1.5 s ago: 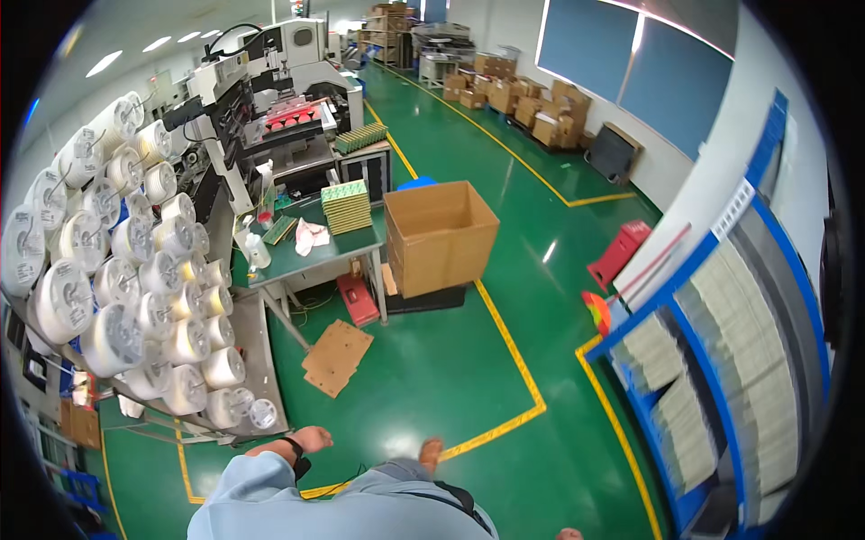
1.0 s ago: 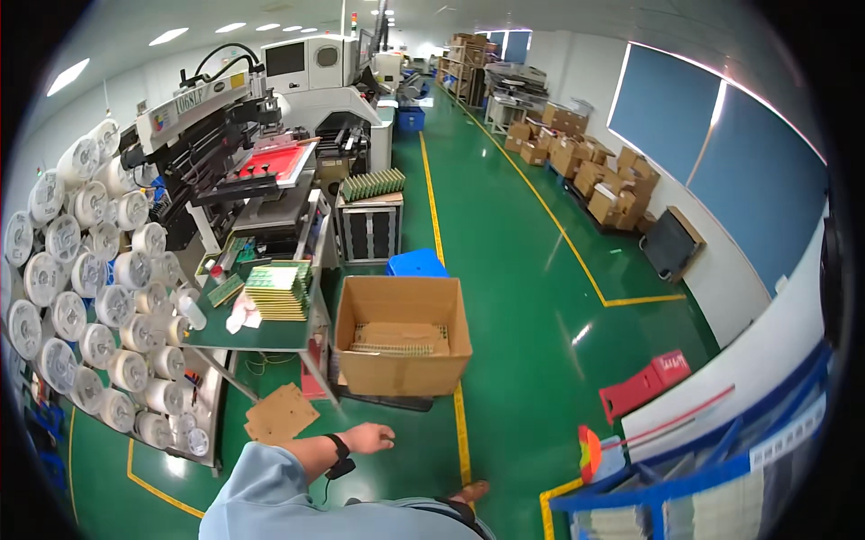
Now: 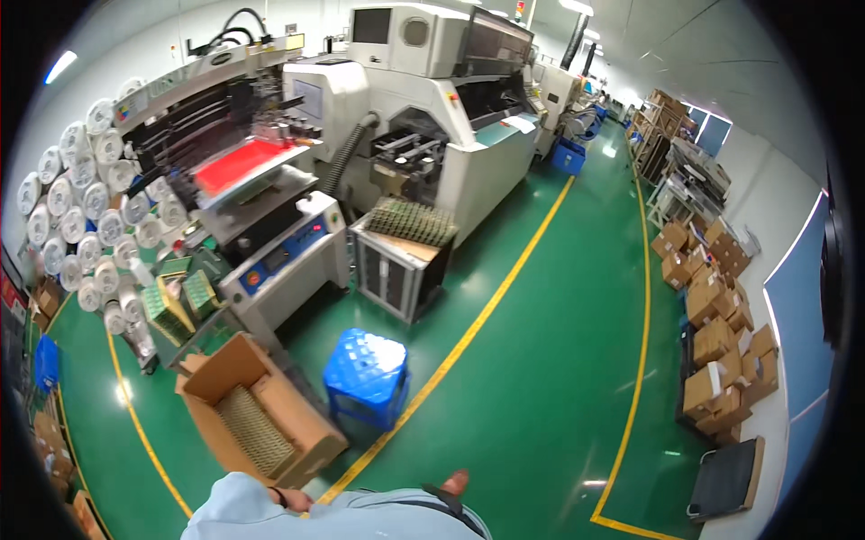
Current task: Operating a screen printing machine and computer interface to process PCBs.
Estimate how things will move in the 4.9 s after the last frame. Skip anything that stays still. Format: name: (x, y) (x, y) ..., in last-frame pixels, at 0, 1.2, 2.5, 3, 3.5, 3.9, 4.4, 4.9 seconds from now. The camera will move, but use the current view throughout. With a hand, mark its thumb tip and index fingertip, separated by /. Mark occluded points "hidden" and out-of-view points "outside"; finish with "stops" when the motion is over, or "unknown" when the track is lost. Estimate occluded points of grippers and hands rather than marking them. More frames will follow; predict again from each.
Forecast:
green printed circuit board panel: hidden (447, 230) (451, 222) (424, 155) (391, 149) (395, 146) (413, 129) (413, 129)
left hand: (315, 511)/(311, 506) (365, 329)/(359, 336) (308, 293)/(305, 299) (310, 290)/(309, 295) (292, 281)/(291, 284) (290, 274)/(291, 277) (294, 269)/(295, 273) (288, 282)/(288, 286)
right hand: outside (459, 247)/(459, 250) (464, 245)/(468, 249) (434, 183)/(432, 185) (397, 175)/(396, 177) (402, 173)/(400, 175) (438, 214)/(440, 217) (447, 251)/(449, 255)

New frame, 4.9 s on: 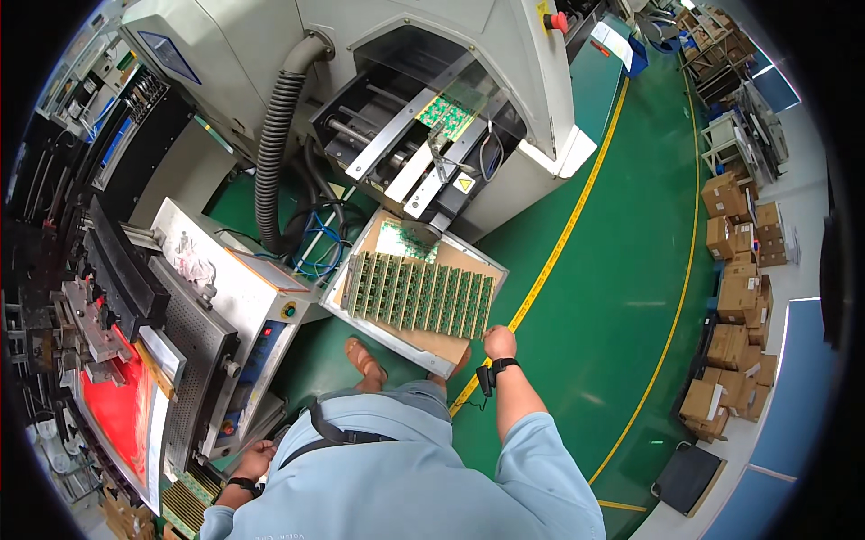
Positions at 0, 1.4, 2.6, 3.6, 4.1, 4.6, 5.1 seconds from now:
green printed circuit board panel: (482, 308) (380, 199) (387, 168) stops
green printed circuit board panel: (472, 305) hidden hidden (470, 307) (505, 311) (487, 249) (409, 210)
left hand: (274, 451)/(274, 446) (277, 440)/(278, 442) (272, 440)/(273, 437) (265, 447)/(264, 444) (279, 435)/(280, 431) (289, 416)/(289, 413) (284, 422)/(285, 420)
right hand: (487, 332)/(489, 333) (397, 244)/(394, 249) (436, 249)/(432, 245) (474, 331)/(474, 332) (511, 338)/(511, 341) (493, 306)/(487, 309) (422, 269)/(419, 273)

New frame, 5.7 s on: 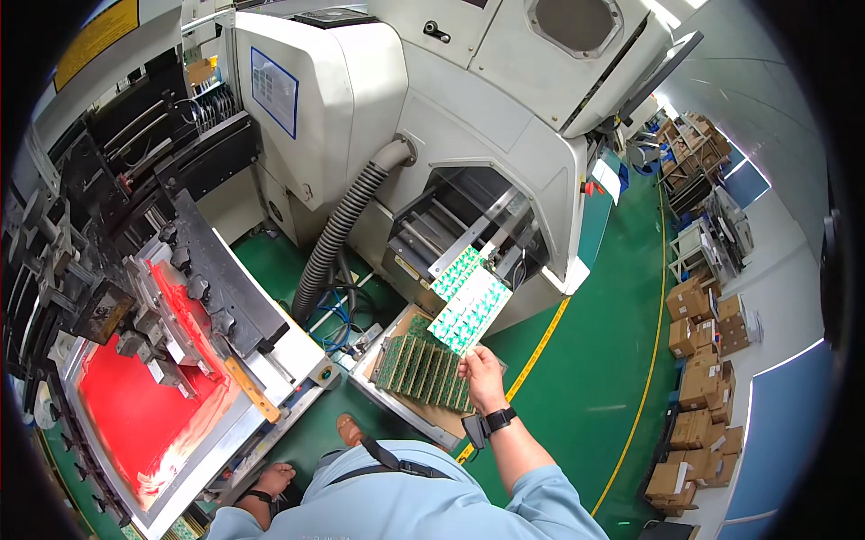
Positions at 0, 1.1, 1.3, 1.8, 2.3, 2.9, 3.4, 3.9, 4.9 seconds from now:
green printed circuit board panel: (469, 310) (463, 309) (463, 307) (458, 308) (452, 303) (446, 297) (455, 286) (459, 278) (464, 277)
left hand: (294, 472)/(292, 471) (292, 472)/(290, 470) (292, 471)/(290, 470) (290, 471)/(289, 470) (286, 473)/(286, 473) (280, 476)/(280, 475) (277, 474)/(275, 472) (279, 477)/(277, 476) (317, 485)/(316, 487)

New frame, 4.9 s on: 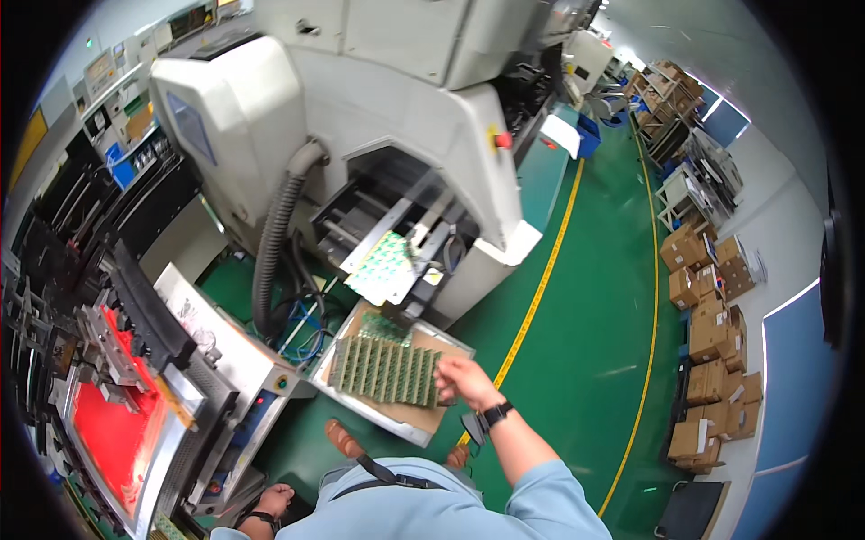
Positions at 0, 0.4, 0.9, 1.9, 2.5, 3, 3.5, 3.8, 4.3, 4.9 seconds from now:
left hand: (293, 493)/(293, 494) (395, 487)/(390, 487) (473, 440)/(465, 438) (601, 263)/(593, 265) (619, 182)/(614, 182) (621, 187)/(615, 189) (620, 152)/(616, 154) (621, 152)/(618, 155) (621, 142)/(619, 144) (634, 144)/(634, 146)
right hand: (442, 365)/(437, 369) (560, 469)/(560, 471) (612, 440)/(609, 445) (668, 317)/(667, 317) (670, 253)/(670, 253) (668, 210)/(668, 210) (660, 176)/(661, 177) (651, 160)/(651, 160) (627, 103)/(626, 102) (606, 74)/(604, 72)

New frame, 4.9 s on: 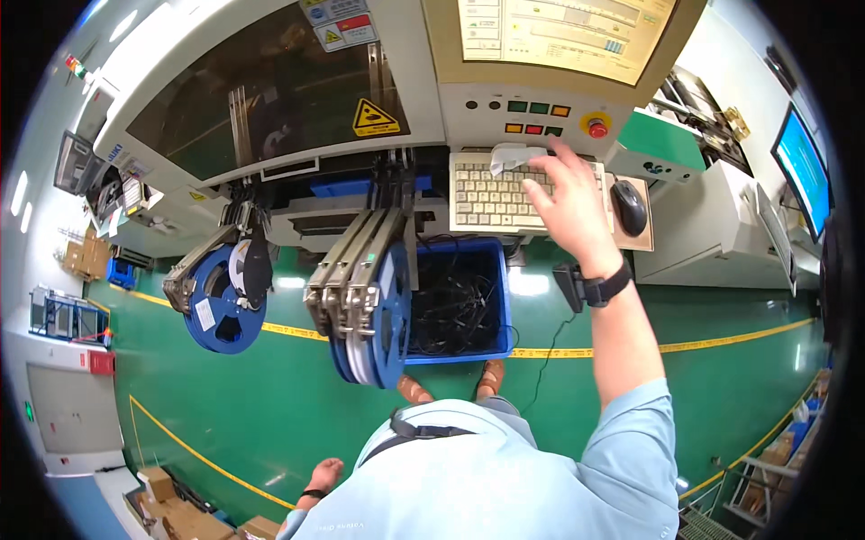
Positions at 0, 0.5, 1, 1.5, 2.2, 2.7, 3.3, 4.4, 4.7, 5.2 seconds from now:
left hand: (339, 465)/(340, 465) (361, 475)/(360, 474) (360, 470)/(360, 469) (356, 467)/(358, 466) (361, 453)/(360, 451) (377, 462)/(376, 462) (245, 457)/(243, 435) (159, 532)/(146, 516) outside outside/(484, 539)
right hand: (531, 187)/(536, 165) (490, 166)/(503, 148) (493, 147)/(512, 129) (507, 140)/(510, 131) (611, 199)/(608, 189) (608, 213)/(603, 199) (603, 206)/(601, 189) (595, 228)/(594, 211) (604, 220)/(601, 203) (620, 237)/(618, 226)

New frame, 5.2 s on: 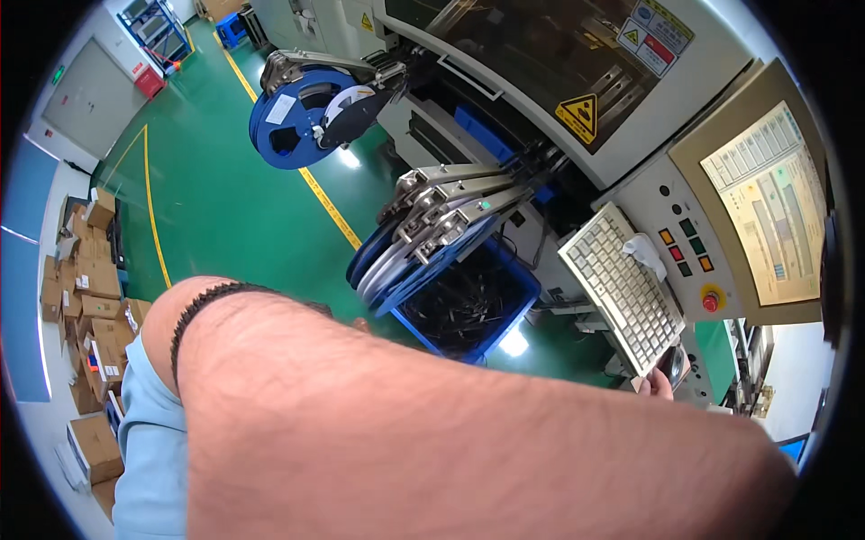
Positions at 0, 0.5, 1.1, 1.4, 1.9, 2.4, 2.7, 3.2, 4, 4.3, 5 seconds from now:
right hand: (641, 382)/(647, 373) (648, 397)/(655, 387) (645, 319)/(659, 301) (641, 271)/(658, 253) (640, 275)/(657, 262) (633, 265)/(651, 250) stops

